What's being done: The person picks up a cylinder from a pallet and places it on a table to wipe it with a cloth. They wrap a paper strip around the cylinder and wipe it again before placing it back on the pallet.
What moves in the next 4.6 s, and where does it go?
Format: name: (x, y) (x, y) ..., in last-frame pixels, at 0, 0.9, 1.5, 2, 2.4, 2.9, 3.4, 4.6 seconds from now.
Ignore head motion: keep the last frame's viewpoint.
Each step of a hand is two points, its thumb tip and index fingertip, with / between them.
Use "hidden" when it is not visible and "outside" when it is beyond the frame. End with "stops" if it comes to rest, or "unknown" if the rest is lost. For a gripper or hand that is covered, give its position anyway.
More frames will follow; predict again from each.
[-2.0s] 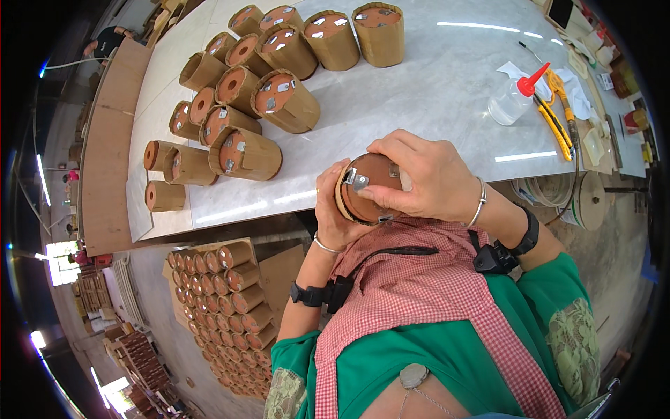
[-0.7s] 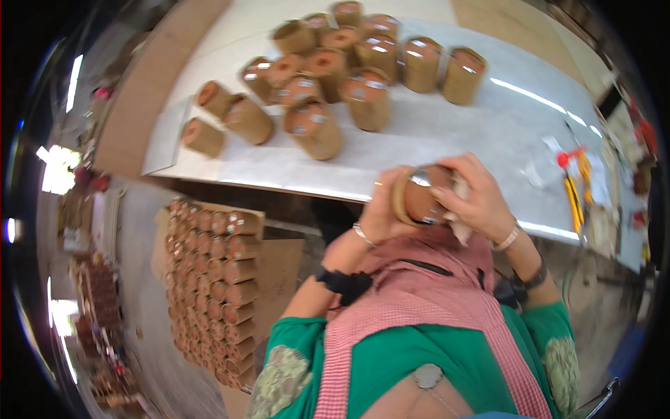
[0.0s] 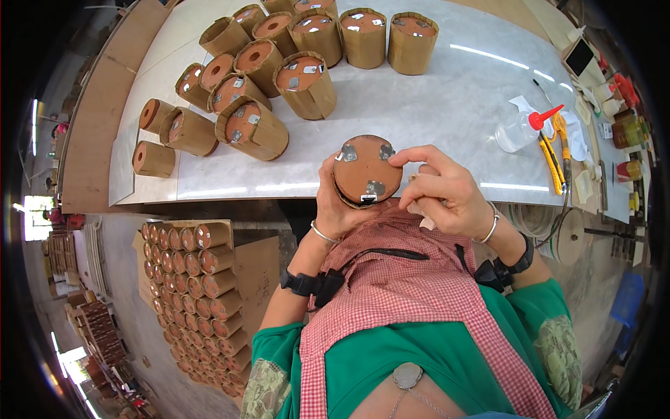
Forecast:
terracotta cylinder with paper sleeve: (366, 172) (363, 174) (395, 165) (385, 126) (354, 135) (360, 143) (375, 142) (386, 153)
small beige cloth: (422, 215) (416, 201) (432, 176) (440, 163) (416, 180) hidden hidden hidden
left hand: (386, 212)/(342, 153) (384, 212)/(342, 158) (403, 199)/(371, 142) (366, 149)/(355, 125) (315, 130)/(319, 114) (340, 133)/(358, 123) (374, 141)/(376, 130) (377, 176)/(362, 124)
right hand: (422, 193)/(408, 201) (396, 172)/(383, 148) (408, 184)/(404, 121) (434, 121)/(428, 105) (394, 182)/(405, 144) (389, 180)/(403, 142) (402, 162)/(411, 122) (363, 118)/(358, 112)

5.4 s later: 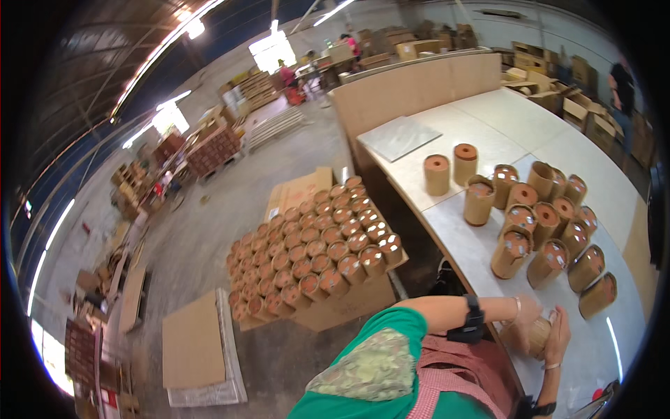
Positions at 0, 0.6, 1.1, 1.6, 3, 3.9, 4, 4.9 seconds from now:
terracotta cylinder with paper sleeve: (538, 337) (537, 355) (531, 365) (526, 357) (541, 326) (548, 323) (549, 323) (544, 327)
small beige cloth: hidden hidden hidden hidden hidden (542, 366) (543, 365) (530, 376)
left hand: (524, 348)/(540, 306) (520, 354)/(541, 329) (508, 361)/(536, 344) (515, 351)/(535, 334) (542, 303)/(542, 299) (547, 300)/(534, 306) (549, 291)/(546, 300) (528, 346)/(541, 316)
right hand: (559, 313)/(557, 305) (552, 330)/(545, 327) (555, 344)/(547, 338) (549, 339)/(541, 327) (541, 349)/(560, 329) (567, 326)/(553, 331) (567, 324)/(558, 323) (555, 339)/(556, 330)

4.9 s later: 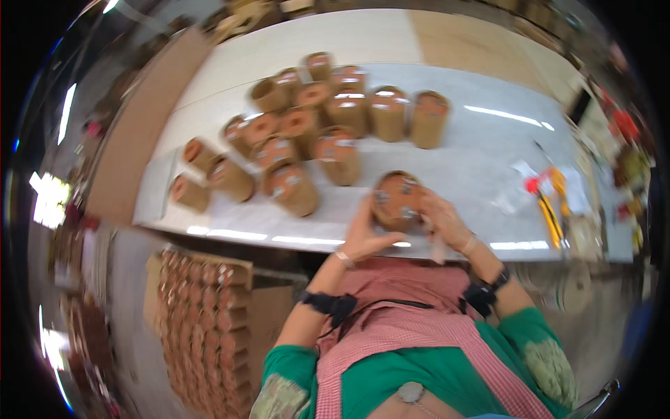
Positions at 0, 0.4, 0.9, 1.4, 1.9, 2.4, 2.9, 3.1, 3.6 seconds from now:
terracotta cylinder with paper sleeve: (398, 201) (408, 184) (399, 201) (393, 197) (389, 193) (386, 193) (387, 192) (387, 198) (198, 282)
small beige cloth: (437, 245) (442, 234) (445, 241) (440, 223) (434, 226) (433, 246) (435, 252) (439, 253) (434, 249)
left hand: (401, 232)/(386, 195) (414, 225)/(388, 180) (407, 217)/(367, 181) (392, 204)/(382, 182) (394, 186)/(384, 175) (386, 190)/(361, 184) (403, 223)/(373, 174) (401, 227)/(372, 184) (207, 278)/(190, 279)
right hand: (420, 200)/(415, 187) (422, 202)/(425, 177) (424, 192)/(416, 176) (416, 188)/(406, 199) (422, 184)/(412, 190) (417, 208)/(413, 199) (415, 223)/(414, 211) (419, 224)/(417, 210) (410, 220)/(407, 209)

